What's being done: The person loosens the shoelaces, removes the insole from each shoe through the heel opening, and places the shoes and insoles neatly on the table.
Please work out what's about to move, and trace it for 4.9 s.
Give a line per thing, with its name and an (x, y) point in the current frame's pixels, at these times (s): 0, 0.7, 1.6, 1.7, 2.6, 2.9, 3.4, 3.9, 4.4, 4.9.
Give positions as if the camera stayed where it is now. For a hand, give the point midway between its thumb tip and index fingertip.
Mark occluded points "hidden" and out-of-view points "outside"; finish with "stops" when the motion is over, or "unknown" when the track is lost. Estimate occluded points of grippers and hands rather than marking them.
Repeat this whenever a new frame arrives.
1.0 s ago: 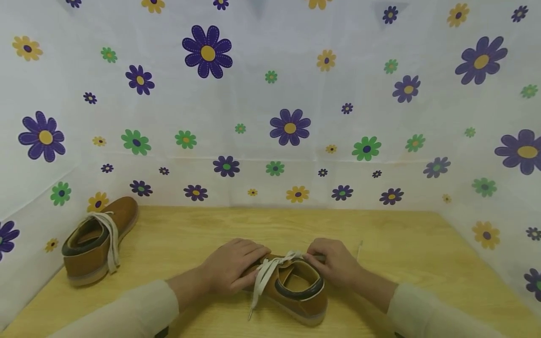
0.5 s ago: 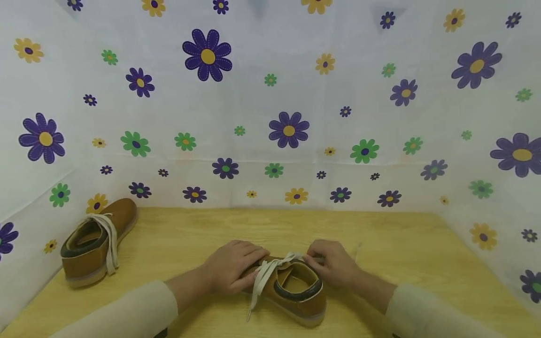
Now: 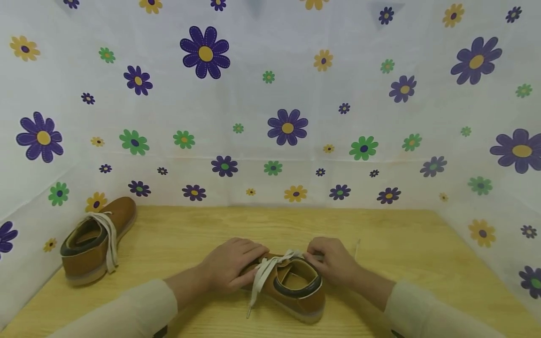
right hand: (297, 252) (302, 253) (304, 253) (304, 253) (309, 253) (309, 253) stops

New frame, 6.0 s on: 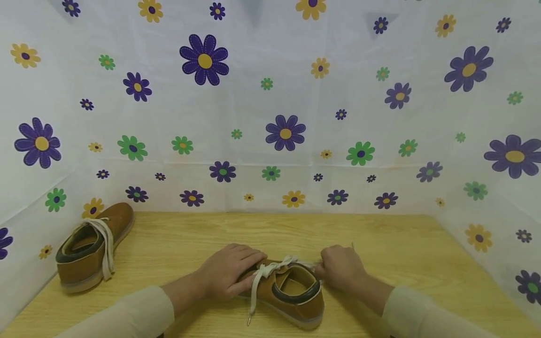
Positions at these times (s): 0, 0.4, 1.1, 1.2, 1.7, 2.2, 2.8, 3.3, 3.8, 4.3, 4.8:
right hand: (314, 262) (315, 262) (317, 260) (318, 260) (323, 261) (318, 259) (301, 257) (291, 262) (288, 266) (288, 258) (280, 253)

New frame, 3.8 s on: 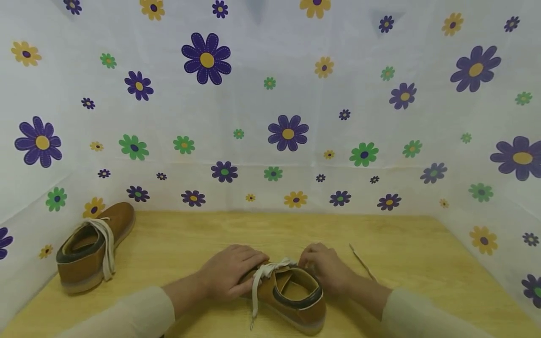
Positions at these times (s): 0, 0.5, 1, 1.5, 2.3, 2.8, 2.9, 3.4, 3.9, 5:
right hand: (290, 268) (290, 260) (282, 254) (282, 256) (286, 256) (291, 256) (293, 257) (297, 257) (300, 258) (302, 257)

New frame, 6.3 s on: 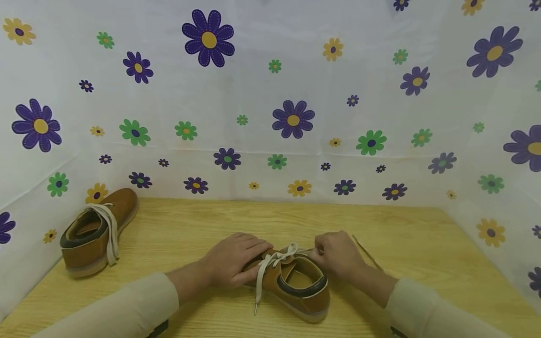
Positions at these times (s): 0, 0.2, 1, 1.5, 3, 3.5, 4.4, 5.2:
right hand: (311, 248) (311, 248) (315, 249) (314, 249) (319, 249) (334, 251) (281, 234) (273, 253)

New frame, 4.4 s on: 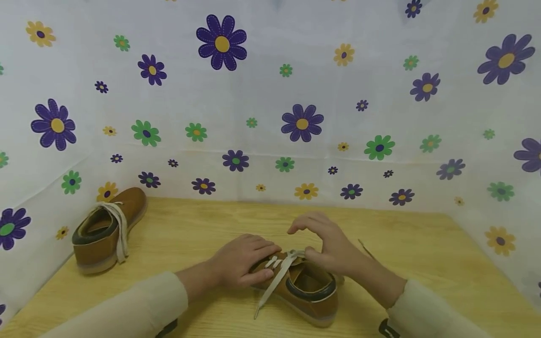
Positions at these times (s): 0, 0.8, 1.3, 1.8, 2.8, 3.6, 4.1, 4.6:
right hand: (289, 236) (280, 255) (277, 244) (279, 256) (279, 257) (279, 251) (275, 256) (281, 257)

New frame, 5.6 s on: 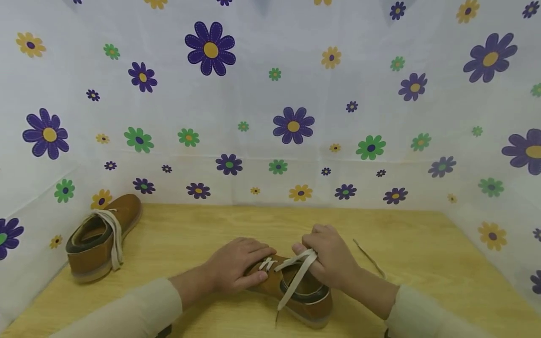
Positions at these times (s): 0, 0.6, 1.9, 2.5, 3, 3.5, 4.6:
cream shoelace: (304, 257) (321, 254) (327, 256) (335, 258) (346, 257) (353, 248) (362, 238)
right hand: (291, 248) (313, 243) (345, 241) (351, 245) (360, 247) (359, 224) (377, 211)

